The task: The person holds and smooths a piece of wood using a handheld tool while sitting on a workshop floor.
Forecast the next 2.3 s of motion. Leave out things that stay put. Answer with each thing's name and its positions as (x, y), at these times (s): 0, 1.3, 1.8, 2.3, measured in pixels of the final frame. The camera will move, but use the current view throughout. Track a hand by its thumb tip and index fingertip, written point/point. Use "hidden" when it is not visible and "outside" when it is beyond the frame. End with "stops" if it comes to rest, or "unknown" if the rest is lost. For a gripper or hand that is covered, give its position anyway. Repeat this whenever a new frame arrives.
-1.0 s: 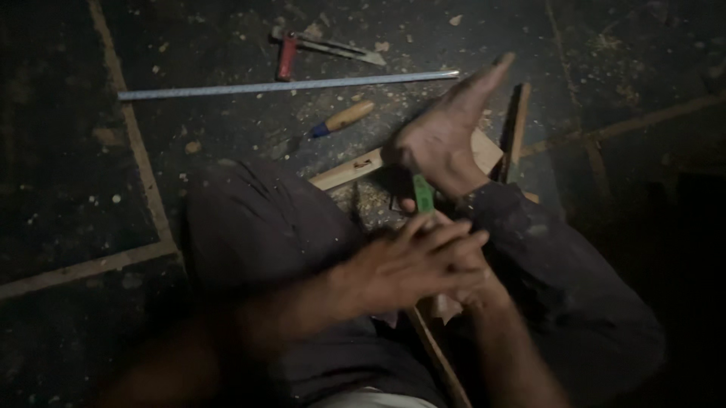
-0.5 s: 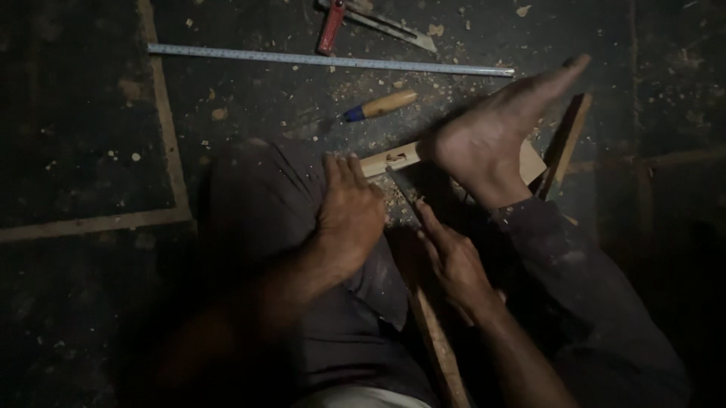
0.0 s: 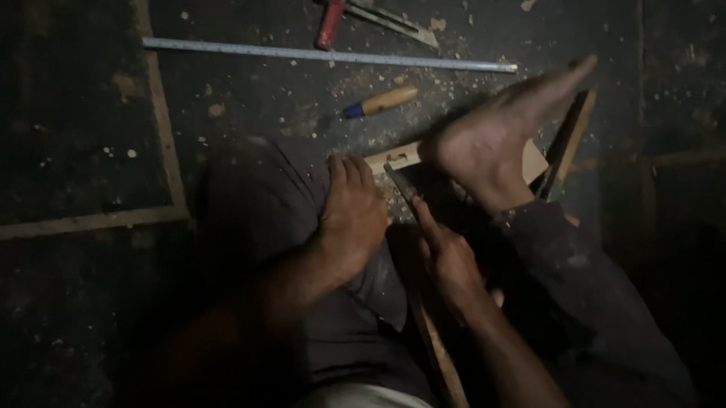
chisel with green label and wooden handle: (415, 209) (410, 212) (407, 214) (434, 200)
left hand: (377, 207)/(359, 183) (382, 212)/(368, 193) (378, 210)/(365, 189) (436, 276)/(478, 251)
right hand: (428, 246)/(422, 201) (417, 244)/(417, 203) (411, 241)/(412, 205) (453, 224)/(446, 187)

